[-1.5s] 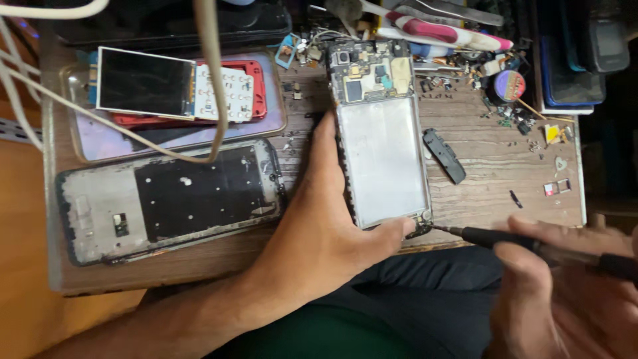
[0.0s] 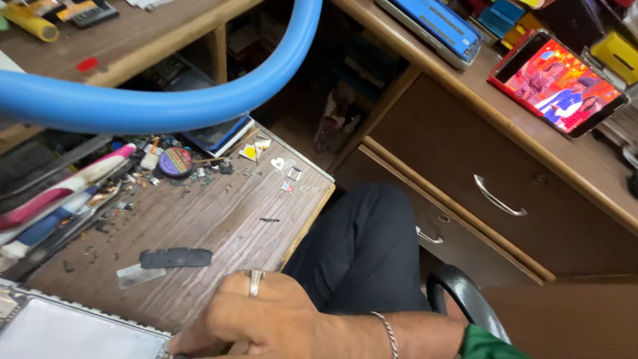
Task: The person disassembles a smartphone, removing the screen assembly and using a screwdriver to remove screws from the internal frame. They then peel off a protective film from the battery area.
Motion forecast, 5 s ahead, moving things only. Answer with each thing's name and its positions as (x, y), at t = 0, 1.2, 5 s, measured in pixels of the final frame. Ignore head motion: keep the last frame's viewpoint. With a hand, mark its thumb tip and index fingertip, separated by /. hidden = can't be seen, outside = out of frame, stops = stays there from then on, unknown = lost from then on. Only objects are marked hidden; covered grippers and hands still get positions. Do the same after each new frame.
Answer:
smartphone internal frame with silver plate: (75, 329) (67, 325) (95, 307)
left hand: (156, 319)/(44, 297) outside/(55, 325) outside
right hand: (208, 354)/(202, 348) (256, 272)/(244, 233) (234, 303)/(200, 303)

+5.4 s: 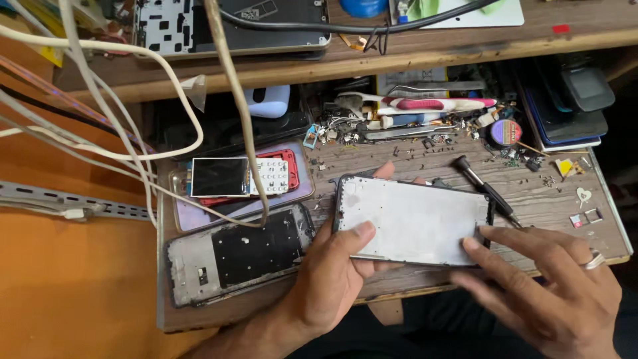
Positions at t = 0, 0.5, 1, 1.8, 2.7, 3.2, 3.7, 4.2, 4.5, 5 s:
smartphone internal frame with silver plate: (414, 221) (416, 251) (413, 246) (413, 253) (432, 253) (420, 258) (419, 254) (437, 248) (427, 241) (427, 243)
small thin black strip: hidden hidden hidden (506, 243) (506, 243) (547, 238) (562, 231) (483, 255) (417, 247) (420, 245)
left hand: (355, 243)/(375, 192) (375, 264)/(406, 215) (399, 261)/(409, 236) (403, 265)/(416, 241) (390, 253)/(396, 231) (379, 250)/(381, 228) (378, 246)/(379, 217) (390, 248)/(402, 251) (405, 253)/(405, 244) (400, 243)/(398, 241)
right hand: (466, 284)/(471, 243) (444, 235)/(445, 212) (450, 247)/(461, 235) (411, 285)/(423, 274) (613, 239)/outside (559, 254)/(565, 235) (569, 243)/(571, 241) (488, 262)/(499, 257) (429, 253)/(437, 244) (434, 252)/(453, 236)

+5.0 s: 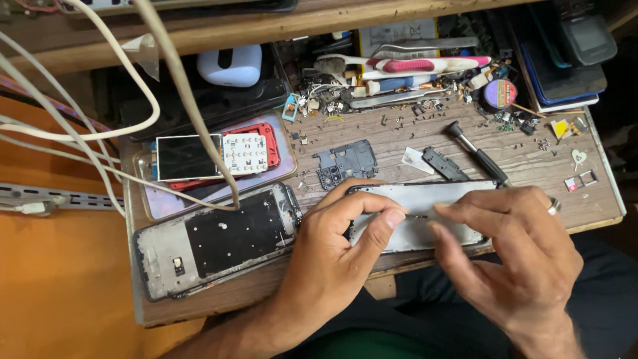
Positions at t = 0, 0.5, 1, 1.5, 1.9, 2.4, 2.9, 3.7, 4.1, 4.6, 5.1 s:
smartphone internal frame with silver plate: (424, 214) (427, 210) (425, 208) (427, 212) (429, 213) (432, 209) (432, 210) (434, 207) stops
small thin black strip: (417, 216) (409, 217) (409, 218) (411, 218) (414, 221) (414, 228) (420, 232) (417, 223) (418, 216) (416, 221) (420, 225)
left hand: (396, 216)/(393, 214) (399, 220)/(395, 215) (402, 223)/(395, 217) (402, 223)/(396, 216) (403, 221)/(397, 217) (404, 222)/(397, 218) (402, 219)/(398, 218) (404, 224)/(397, 217) (404, 220)/(403, 213) (413, 244)/(410, 201) (418, 247)/(415, 203)
right hand: (431, 223)/(451, 205) (413, 233)/(422, 217) (416, 229)/(423, 211) (420, 227)/(426, 214) (427, 226)/(430, 216) (432, 233)/(435, 228) (440, 234)/(434, 214) (434, 238)/(434, 217) (426, 230)/(434, 220) (430, 229)/(429, 224) (436, 232)/(432, 230)

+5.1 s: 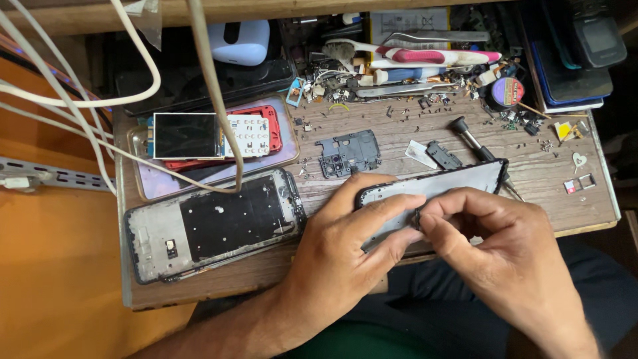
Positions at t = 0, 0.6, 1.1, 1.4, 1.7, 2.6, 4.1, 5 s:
smartphone internal frame with silver plate: (431, 197) (432, 197) (434, 198) (437, 197) (436, 196) (435, 204) (423, 211) (431, 208)
right hand: (432, 226)/(427, 225) (430, 226)/(428, 218) (432, 227)/(426, 222) (430, 225)/(430, 217) (430, 225)/(427, 221) (436, 225)/(440, 216) (599, 162)/(600, 164) (430, 252)/(423, 240)

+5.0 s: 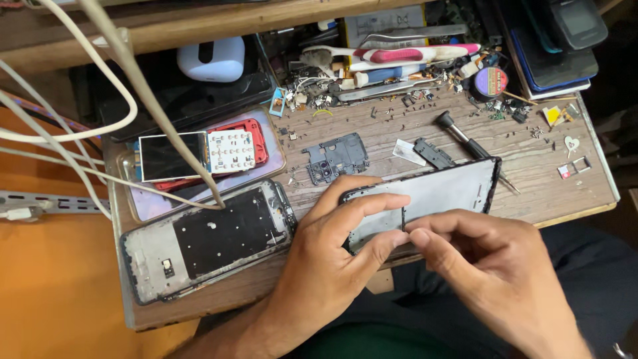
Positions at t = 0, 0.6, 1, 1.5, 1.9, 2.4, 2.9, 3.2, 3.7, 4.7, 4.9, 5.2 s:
small thin black strip: (404, 218) (413, 216) (411, 219) (406, 223) (399, 229) (406, 224) (405, 226) (400, 232) (395, 241) (431, 225) (421, 225) (413, 228)
left hand: (402, 241)/(398, 202) (392, 234)/(397, 212) (399, 229)/(392, 218) (394, 231)/(388, 222) (391, 235)/(381, 224) (395, 235)/(388, 225) (394, 236)/(387, 228) (392, 239)/(384, 227) (389, 244)/(385, 232) (400, 247)/(390, 229) (405, 237)/(398, 225) (401, 238)/(394, 227)
right hand: (426, 248)/(420, 237) (427, 230)/(430, 213) (430, 234)/(432, 215) (420, 242)/(425, 227) (413, 250)/(417, 234) (416, 242)/(422, 227) (417, 248)/(421, 234) (414, 248)/(419, 227) (414, 246)/(415, 230) (454, 224)/(447, 216) (445, 225)/(437, 214) (427, 229)/(422, 216)

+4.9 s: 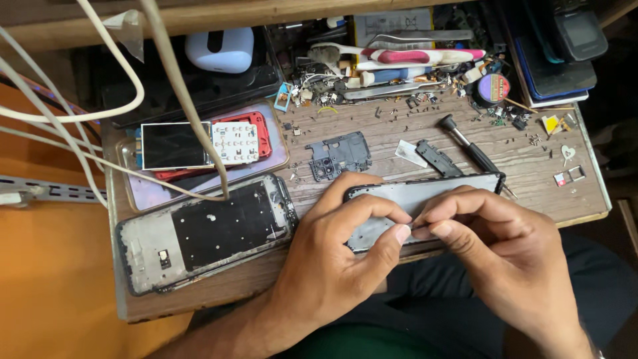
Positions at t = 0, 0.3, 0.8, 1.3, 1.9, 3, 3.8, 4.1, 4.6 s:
small thin black strip: (419, 225) (410, 228) (403, 236) (454, 219) (426, 223) (415, 220) (411, 224) (407, 223) (402, 227)
left hand: (403, 235)/(396, 224) (399, 236)/(393, 226) (398, 238)/(387, 224) (384, 228)/(381, 226) (400, 229)/(397, 219) (399, 231)/(395, 218) (402, 232)/(394, 220) (403, 235)/(392, 221) (395, 230)/(386, 216)
right hand: (442, 226)/(433, 215) (425, 229)/(420, 217) (418, 239)/(420, 228) (479, 217)/(470, 211) (451, 217)/(438, 212) (435, 215)/(424, 205) (425, 222)/(417, 212) (418, 221)/(413, 214) (402, 241)/(400, 209)

